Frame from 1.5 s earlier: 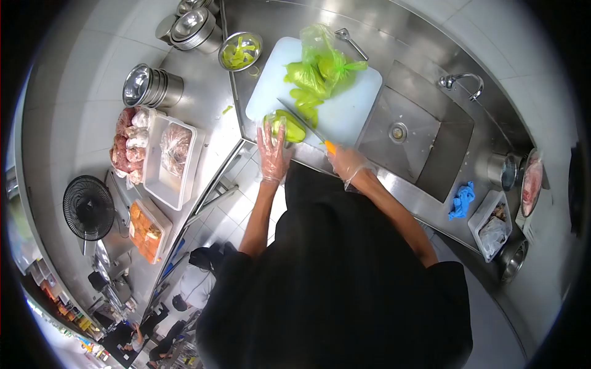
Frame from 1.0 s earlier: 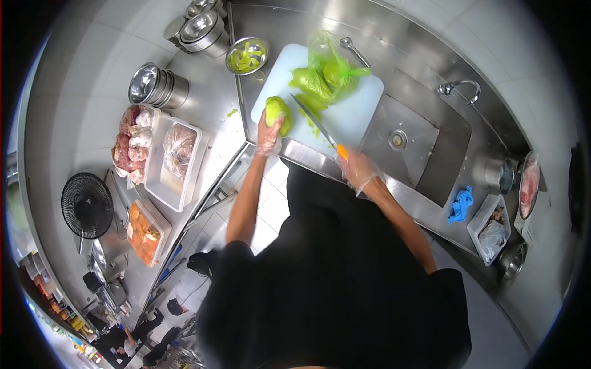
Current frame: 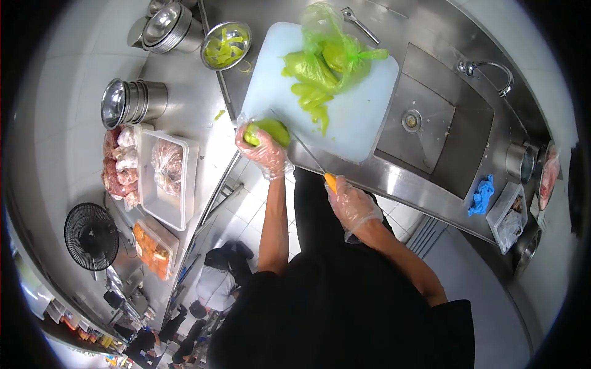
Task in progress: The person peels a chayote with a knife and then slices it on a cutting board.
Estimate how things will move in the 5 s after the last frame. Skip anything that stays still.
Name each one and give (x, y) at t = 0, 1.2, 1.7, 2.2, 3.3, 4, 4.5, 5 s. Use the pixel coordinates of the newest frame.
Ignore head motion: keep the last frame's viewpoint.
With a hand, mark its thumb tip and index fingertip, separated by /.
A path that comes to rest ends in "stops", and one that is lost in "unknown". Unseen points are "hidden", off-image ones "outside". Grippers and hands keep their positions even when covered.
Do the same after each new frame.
green chayote: (268, 133) (285, 126) (285, 129) (285, 125) (289, 117) (297, 116) (302, 123) (297, 119)
knife with orange handle: (310, 154) (309, 143) (284, 110) (305, 128) (316, 135) (331, 146) stops
left hand: (262, 129)/(248, 125) (282, 131)/(264, 125) (284, 131)/(266, 126) (284, 132)/(264, 125) (275, 115)/(264, 111) (289, 124)/(283, 113) (283, 119)/(278, 125) (266, 111)/(268, 117)
right hand: (332, 190)/(342, 186) (338, 189)/(348, 184) (305, 136)/(311, 133) (328, 160)/(335, 158) (332, 175)/(340, 173) (339, 175)/(347, 171) (345, 183)/(355, 178) (351, 190)/(360, 185)

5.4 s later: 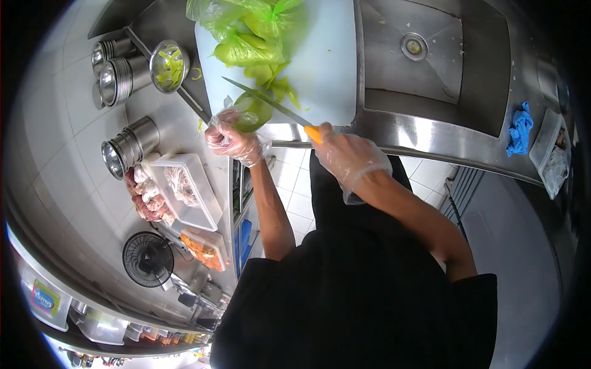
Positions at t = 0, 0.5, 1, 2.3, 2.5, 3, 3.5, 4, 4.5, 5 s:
green chayote: (251, 111) (249, 113) (252, 111) (249, 113) (246, 119) (257, 115) (262, 114) (260, 115) (252, 123) (239, 117)
knife with orange handle: (284, 112) (260, 90) (290, 119) (286, 112) (301, 120) (298, 121) (300, 123) (272, 98) (273, 108) (269, 103)
left hand: (220, 120)/(231, 126) (214, 128)/(227, 133) (217, 124)/(230, 130) (215, 126)/(224, 127) (206, 138)/(220, 134) (212, 135)/(233, 129) (226, 124)/(242, 120) (223, 130)/(239, 121) (234, 134)/(227, 136) (206, 135)/(218, 131)
right hand: (319, 144)/(331, 136) (287, 116)/(297, 109) (322, 159)/(336, 153) (314, 149)/(324, 139) (324, 156)/(340, 148) (322, 161)/(336, 156) (338, 168)/(350, 153) (304, 121)/(317, 116) (303, 141)/(314, 132) (298, 136)/(311, 130)

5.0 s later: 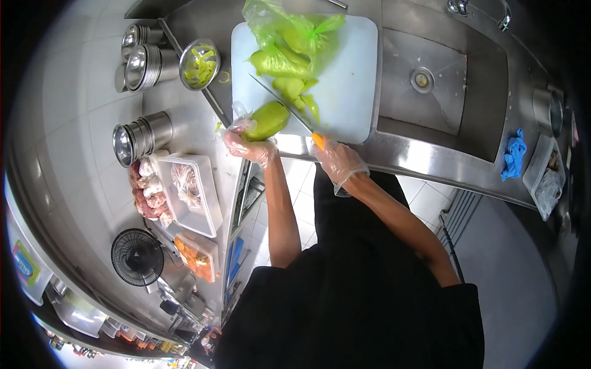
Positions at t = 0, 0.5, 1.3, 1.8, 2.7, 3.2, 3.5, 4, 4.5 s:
green chayote: (266, 121) (274, 112) (275, 111) (279, 108) (270, 132) (266, 130) stops
knife with orange handle: (294, 113) (311, 127) (296, 118) (278, 96) (274, 124) (289, 135) (290, 134) (281, 108) (304, 122)
left hand: (233, 131)/(243, 131) (249, 113)/(249, 111) (253, 111)/(257, 112) (260, 109)/(264, 110) (283, 137)/(248, 135) (270, 131)/(245, 126) (272, 128)/(246, 125) (269, 133)/(241, 133) (258, 124)/(240, 124)
right hand: (317, 147)/(327, 144) (338, 170)/(354, 164) (325, 151)/(341, 150) (306, 123)/(317, 118) (305, 146)/(314, 138) (323, 165)/(335, 157) (323, 163)/(335, 156) (310, 131)/(320, 125) (333, 150)/(345, 140)

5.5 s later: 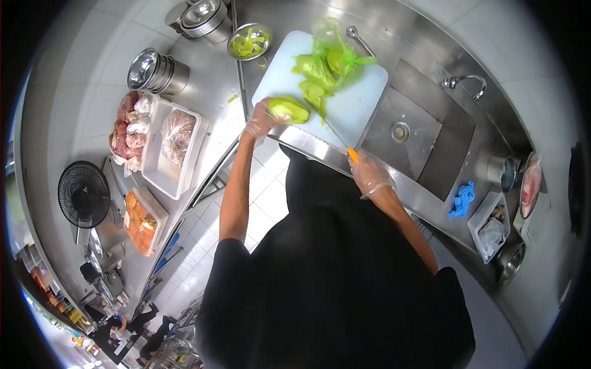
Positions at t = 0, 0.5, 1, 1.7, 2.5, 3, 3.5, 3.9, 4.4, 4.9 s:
green chayote: (287, 111) (295, 107) (287, 92) (290, 90) (294, 92) (294, 94) (292, 95) (294, 94) (294, 94) (271, 99)
knife with orange handle: (338, 137) (346, 139) (338, 131) (331, 131) (316, 107) (319, 114) (307, 99) (304, 91) (305, 96) (318, 102)
left hand: (290, 120)/(280, 101) (286, 125)/(288, 92) (284, 122)/(289, 106) (296, 101)/(282, 81) (294, 96)/(283, 87) (291, 99)/(286, 87) (291, 101)/(284, 88) (293, 100)/(284, 87) (293, 99)/(284, 87) (262, 105)/(256, 96)
right hand: (352, 164)/(361, 159) (366, 166)/(375, 162) (359, 161)/(368, 158) (352, 161)/(357, 154) (330, 139)/(336, 138) (331, 145)/(338, 143) (324, 129)/(329, 131) (320, 114)/(326, 117) (316, 117)/(322, 121) (330, 128)/(334, 130)

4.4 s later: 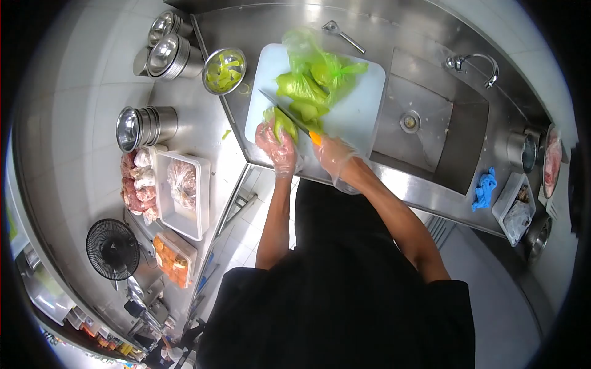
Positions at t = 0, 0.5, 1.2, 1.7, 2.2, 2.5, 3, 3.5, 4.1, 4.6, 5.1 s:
green chayote: (284, 125) (261, 137) (266, 129) (256, 133) (268, 130) (270, 122) (262, 138) (271, 143) (277, 145) stops
knife with orange handle: (296, 122) (311, 126) (314, 133) (311, 138) (318, 145) (328, 145) (313, 146) (299, 141) (308, 146) (287, 130) (307, 144)
left hand: (284, 130)/(270, 119) (253, 146)/(245, 135) (275, 144)/(253, 125) (274, 146)/(242, 140) (261, 124)/(249, 126) (283, 125)/(266, 127) (264, 134)/(246, 137) (277, 139)/(259, 135) (282, 146)/(261, 139) stops
right hand: (313, 144)/(321, 144) (330, 153)/(336, 152) (341, 162)/(348, 153) (343, 165)/(349, 158) (348, 171)/(354, 162) (357, 173)/(362, 164) (344, 171)/(347, 163) (328, 165)/(333, 159) (338, 175)/(346, 169) (309, 149)/(314, 142) (334, 169)/(344, 165)

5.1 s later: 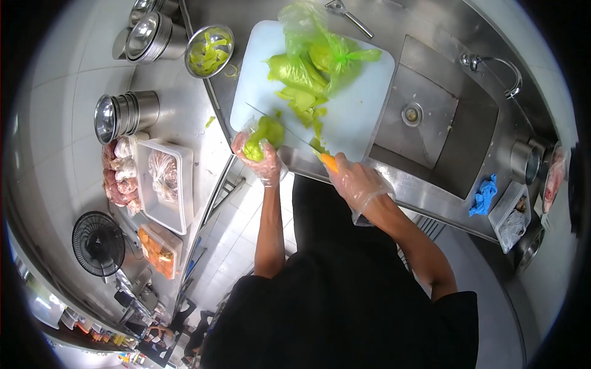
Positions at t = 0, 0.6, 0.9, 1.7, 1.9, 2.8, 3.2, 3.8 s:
knife with orange handle: (300, 139) (294, 120) (302, 152) (286, 127) (282, 123) (298, 145) (270, 112) (296, 145)
left hand: (268, 142)/(246, 135) (265, 136)/(242, 136) (267, 136)/(243, 137) (267, 148)/(240, 133) (268, 140)/(247, 125) (260, 135)/(245, 128) (258, 138)/(242, 130) (261, 132)/(251, 132)
right hand: (330, 170)/(341, 165) (319, 155)/(331, 151) (329, 185)/(340, 181) (308, 161)/(317, 155) (305, 153)/(314, 148) (326, 184)/(335, 178) (289, 136)/(296, 133) (323, 190)/(334, 182)

